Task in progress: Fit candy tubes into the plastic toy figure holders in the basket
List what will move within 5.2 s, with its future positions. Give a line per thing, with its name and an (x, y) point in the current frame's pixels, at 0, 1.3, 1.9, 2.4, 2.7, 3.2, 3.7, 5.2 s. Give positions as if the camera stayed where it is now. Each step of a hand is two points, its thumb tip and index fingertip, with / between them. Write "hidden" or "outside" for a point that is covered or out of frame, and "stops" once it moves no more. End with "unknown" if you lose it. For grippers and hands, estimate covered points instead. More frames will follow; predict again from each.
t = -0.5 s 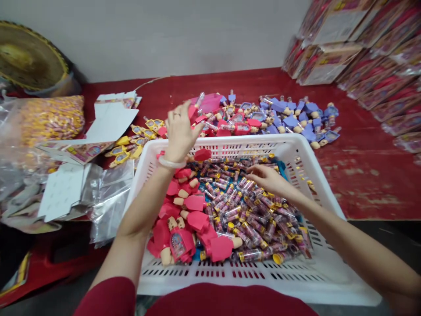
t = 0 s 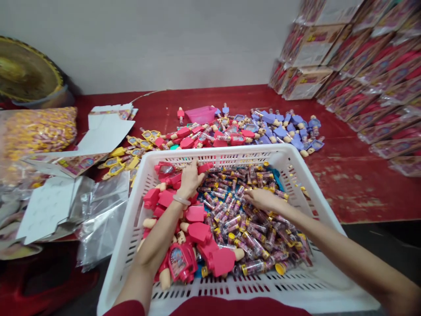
red toy figure holder: (205, 168) (203, 192) (194, 179) (193, 182) (187, 176) (195, 134) hidden hidden
clear candy tube: hidden (227, 194) (212, 190) (213, 191) (209, 188) (214, 143) hidden hidden
red toy figure holder: (165, 169) (165, 169) (165, 169) (165, 169) (165, 169) (171, 170) (177, 170) (199, 175)
left hand: (206, 173)/(202, 165) (208, 198)/(211, 182) (192, 162)/(192, 167) (193, 166)/(190, 168) (189, 162)/(185, 166) (179, 159)/(176, 156) (180, 169)/(176, 171) (191, 160)/(193, 162)
right hand: (244, 195)/(247, 197) (218, 200)/(220, 201) (206, 191)/(207, 182) (204, 192)/(209, 201) (201, 192)/(205, 193) (215, 141)/(211, 150) (213, 178)/(212, 172) (207, 190)/(207, 179)

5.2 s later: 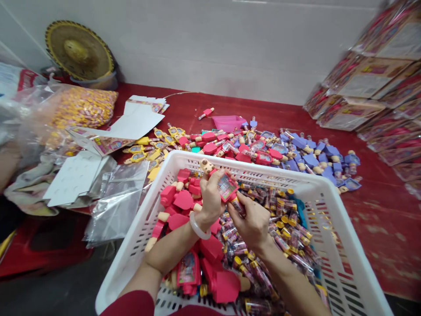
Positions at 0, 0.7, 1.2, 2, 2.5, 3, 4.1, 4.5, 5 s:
red toy figure holder: (225, 187) (217, 183) (214, 183) hidden hidden hidden hidden hidden hidden
clear candy tube: (237, 206) (226, 200) (223, 200) hidden hidden hidden hidden hidden hidden
red toy figure holder: hidden hidden hidden hidden (210, 176) (232, 192) (218, 183) (208, 178) (216, 184)
clear candy tube: hidden hidden hidden hidden (240, 186) (241, 183) (230, 190) (225, 193) (227, 199)
left hand: (224, 170)/(224, 173) (216, 168)/(216, 169) (213, 171)/(214, 169) (213, 185)/(208, 183) (213, 168)/(215, 166) (236, 195)/(239, 192) (236, 183)/(229, 180) (198, 153)/(204, 164) (212, 160)/(212, 168)
right hand: (230, 206)/(233, 194) (226, 198)/(222, 202) (225, 198)/(215, 208) (220, 185)/(223, 185) (244, 175)/(238, 173) (246, 180)/(236, 174) unknown

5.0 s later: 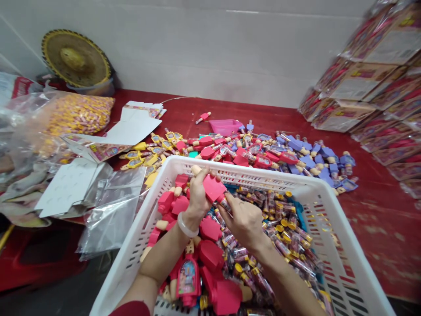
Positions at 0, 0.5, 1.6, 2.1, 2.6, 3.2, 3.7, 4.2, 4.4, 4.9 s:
red toy figure holder: hidden hidden (195, 195) (210, 187) (221, 185) (238, 236) (239, 248) (239, 258) (239, 257) (235, 244)
clear candy tube: hidden hidden hidden (236, 196) (236, 202) (251, 237) (249, 246) (250, 258) (251, 259) (249, 246)
left hand: (210, 165)/(210, 173) (212, 166)/(211, 174) (204, 195)/(199, 191) (216, 193)/(214, 187) (230, 185)/(220, 188) (246, 249)/(236, 240) (248, 253)/(241, 260) (249, 265)/(240, 263) (247, 267)/(236, 257) (240, 255)/(235, 251)
right hand: (220, 206)/(221, 194) (224, 195)/(219, 209) (219, 201)/(217, 198) (233, 200)/(234, 196) (233, 204)/(231, 198) (253, 238)/(250, 236) (254, 243)/(251, 244) (254, 253)/(250, 254) (252, 258)/(249, 254) (252, 244)/(248, 240)

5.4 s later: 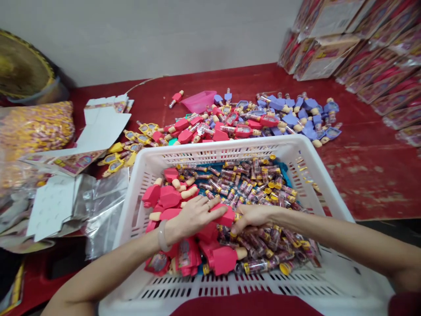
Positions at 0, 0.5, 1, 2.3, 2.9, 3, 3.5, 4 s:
red toy figure holder: hidden hidden (186, 195) (222, 212) (226, 219) (224, 212) (216, 192) hidden
clear candy tube: hidden hidden hidden (241, 209) (242, 216) (240, 209) (238, 189) hidden
left hand: (212, 212)/(222, 208) (189, 170)/(190, 157) (191, 188)/(189, 186) (221, 222)/(216, 215) (223, 227)/(219, 216) (223, 225)/(219, 217) (206, 195)/(213, 185) (206, 214)/(208, 204)
right hand: (233, 232)/(243, 228) (236, 186)/(233, 184) (218, 182)/(222, 180) (242, 206)/(240, 207) (243, 217)/(241, 215) (242, 212)/(239, 209) (234, 198)/(232, 183) (216, 189)/(217, 184)

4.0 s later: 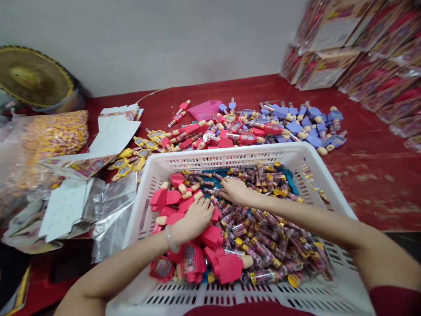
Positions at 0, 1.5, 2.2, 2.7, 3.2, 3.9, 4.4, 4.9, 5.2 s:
red toy figure holder: (212, 213) (226, 225) (227, 232) (231, 228) hidden hidden hidden hidden hidden
clear candy tube: hidden (244, 223) (245, 233) (247, 230) hidden hidden hidden hidden hidden
red toy figure holder: hidden hidden (218, 214) (218, 214) (218, 214) (222, 206) (228, 218) (232, 233) (231, 233)
clear candy tube: hidden hidden hidden hidden hidden (244, 202) (249, 219) (251, 235) (251, 236)
left hand: (212, 219)/(214, 210) (231, 232)/(231, 222) (235, 235)/(232, 234) (232, 235)/(232, 221) (215, 201)/(213, 191) (225, 213)/(215, 211) (230, 229)/(226, 223) (237, 242)/(230, 240) (237, 243)/(234, 244)
right hand: (221, 195)/(222, 190) (246, 224)/(244, 222) (247, 233)/(244, 230) (244, 235)/(245, 232) (242, 229)/(240, 225) (244, 206)/(241, 201) (248, 217)/(249, 218) (253, 232)/(253, 234) (253, 235)/(251, 237)

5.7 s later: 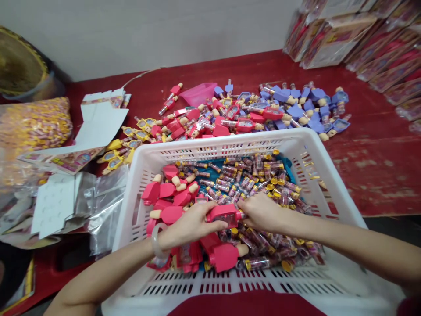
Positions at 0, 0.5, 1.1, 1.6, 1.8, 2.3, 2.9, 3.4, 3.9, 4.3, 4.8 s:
red toy figure holder: (224, 216) (225, 226) (228, 221) (224, 222) (218, 196) hidden hidden hidden hidden hidden hidden
clear candy tube: (243, 213) (245, 222) (245, 218) (241, 224) (239, 194) hidden hidden hidden hidden hidden hidden
red toy figure holder: (201, 199) (201, 199) (201, 199) (201, 199) (201, 199) (201, 199) (216, 203) (212, 201) (219, 212) (224, 216) (223, 231)
clear candy tube: hidden hidden hidden hidden hidden hidden (241, 187) (238, 192) (242, 208) (244, 213) (244, 228)
left hand: (229, 225)/(220, 220) (228, 224)/(224, 240) (221, 226)/(224, 215) (211, 219)/(221, 212) (207, 198)/(214, 190) (205, 196)/(200, 190) (219, 214)/(214, 195) (215, 213)/(216, 189) (224, 225)/(215, 216) (220, 228)/(216, 218) (234, 242)/(229, 240)
right hand: (244, 214)/(244, 211) (247, 218)/(246, 220) (243, 227)/(245, 225) (237, 234)/(245, 232) (235, 209)/(234, 194) (238, 212)/(234, 208) (247, 196)/(238, 189) (240, 198)/(236, 198) (243, 210)/(240, 209) (243, 211)/(241, 209) (245, 224)/(245, 225)

